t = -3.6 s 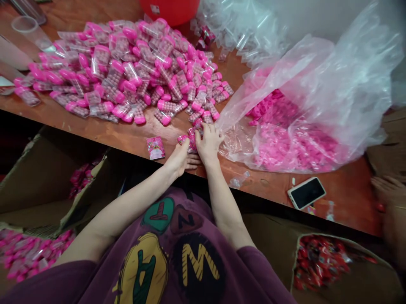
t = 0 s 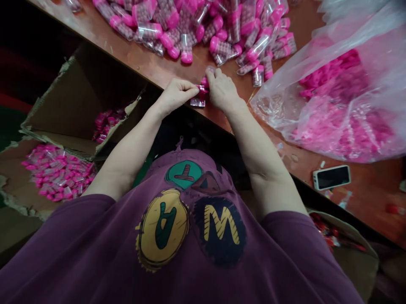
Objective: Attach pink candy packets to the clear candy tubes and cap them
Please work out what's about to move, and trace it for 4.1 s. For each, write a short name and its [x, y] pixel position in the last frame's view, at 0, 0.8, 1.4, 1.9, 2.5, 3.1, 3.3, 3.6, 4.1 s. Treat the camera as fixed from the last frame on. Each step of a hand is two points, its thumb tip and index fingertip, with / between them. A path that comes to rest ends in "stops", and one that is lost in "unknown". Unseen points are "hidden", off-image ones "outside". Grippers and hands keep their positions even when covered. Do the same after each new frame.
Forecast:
pink candy packet: [199, 96] [198, 96] [197, 97] [215, 109] [213, 114] [209, 124] [206, 123] [201, 123] [201, 119]
clear candy tube with pink cap: [206, 84] [208, 87] [216, 86] [236, 107] [234, 118] [229, 123] [227, 123] [223, 133] [211, 133]
left hand: [198, 90]/[200, 96] [199, 94]/[200, 97] [193, 88]/[196, 85] [219, 123]/[217, 113] [221, 117]/[214, 123] [216, 117]/[210, 127] [212, 116]/[205, 125] [204, 112]/[199, 124] [205, 112]/[202, 124]
right hand: [209, 84]/[205, 73] [209, 91]/[207, 76] [217, 90]/[217, 88] [222, 104]/[230, 103] [218, 117]/[225, 116] [215, 120]/[221, 120] [218, 119]/[221, 119] [223, 126]/[220, 130] [212, 129]/[211, 125]

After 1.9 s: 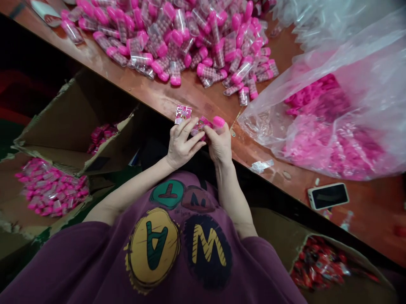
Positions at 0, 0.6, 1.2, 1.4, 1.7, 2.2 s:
pink candy packet: [200, 127] [198, 131] [196, 141] [192, 140] [188, 139] [187, 136]
clear candy tube with pink cap: [218, 126] [217, 136] [214, 141] [211, 140] [207, 150] [197, 150]
left hand: [203, 141]/[202, 131] [204, 136]/[199, 141] [200, 135]/[196, 144] [196, 134]/[190, 142] [189, 130]/[185, 141] [190, 130]/[188, 141]
right hand: [205, 124]/[214, 122] [202, 136]/[209, 134] [199, 138]/[206, 137] [202, 137]/[207, 136] [206, 144]/[205, 147] [196, 146]/[197, 142]

